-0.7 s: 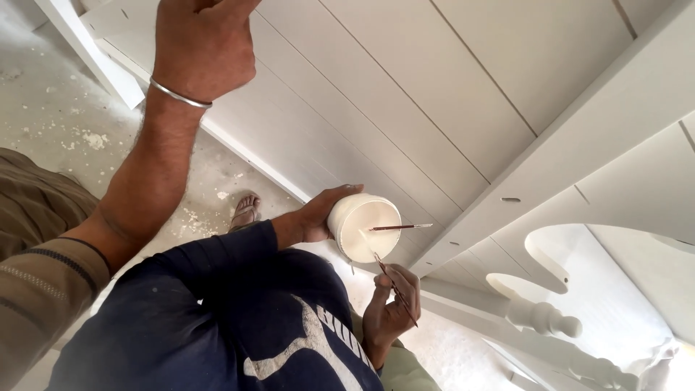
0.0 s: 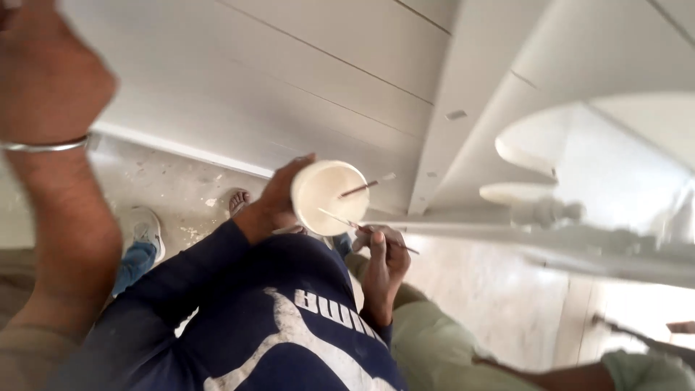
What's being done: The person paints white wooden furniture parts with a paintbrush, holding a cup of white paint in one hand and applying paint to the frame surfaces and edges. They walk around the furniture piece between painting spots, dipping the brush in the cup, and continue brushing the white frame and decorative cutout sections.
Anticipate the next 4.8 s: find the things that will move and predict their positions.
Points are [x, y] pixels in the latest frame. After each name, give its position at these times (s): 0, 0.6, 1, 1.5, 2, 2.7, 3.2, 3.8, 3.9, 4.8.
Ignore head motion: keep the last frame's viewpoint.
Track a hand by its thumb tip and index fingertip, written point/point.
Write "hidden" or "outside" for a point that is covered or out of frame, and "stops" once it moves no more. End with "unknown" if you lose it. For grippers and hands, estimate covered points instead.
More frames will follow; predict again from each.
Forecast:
white paint cup: [329, 198] [335, 201] [342, 200] [346, 197] [338, 194] [335, 190] stops
thin paintbrush with dark red handle and white tip: [368, 230] [399, 242] [420, 243] [465, 212] [456, 189] [459, 187] [453, 183] [451, 185] [448, 185] [446, 189]
thin dark red paintbrush with paint-smeared end: [366, 186] [373, 191] [381, 191] [385, 188] [376, 184] [372, 180] [372, 180] [370, 178] stops
left hand: [312, 155]/[330, 166] [323, 154]/[336, 168] [331, 153]/[345, 167] [335, 152]/[347, 165] [326, 150]/[338, 162] [321, 147]/[334, 159] stops
right hand: [379, 232]/[371, 230] [405, 249]/[405, 243] [424, 250]/[425, 243] [461, 215]/[469, 210] [449, 177]/[460, 176] [452, 169]/[461, 169] [447, 166]/[456, 163] [445, 166]/[453, 163] [443, 166]/[451, 165] [442, 172]/[450, 171]

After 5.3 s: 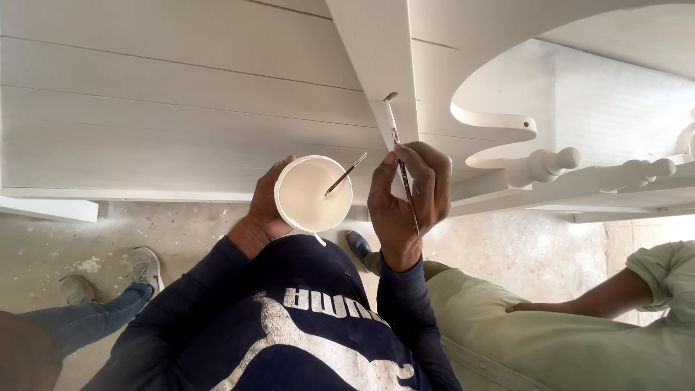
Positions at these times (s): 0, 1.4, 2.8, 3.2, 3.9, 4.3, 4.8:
white paint cup: [314, 194] [298, 201] [302, 199] [294, 199] [285, 196] stops
thin paintbrush with dark red handle and white tip: [403, 167] [398, 161] [399, 172] [397, 201] [492, 115] [455, 165] hidden
thin dark red paintbrush with paint-smeared end: [346, 174] [326, 179] [330, 178] [322, 176] [314, 172] stops
left hand: [288, 157]/[309, 165] [293, 179]/[317, 175] [312, 196]/[321, 175] [289, 178]/[311, 170] [258, 163]/[286, 164] [258, 163]/[285, 164] [257, 164]/[279, 161]
right hand: [395, 151]/[401, 148] [387, 152]/[405, 154] [392, 180]/[401, 170] [369, 201]/[385, 203] [399, 97]/[470, 108] [365, 168]/[428, 159] outside

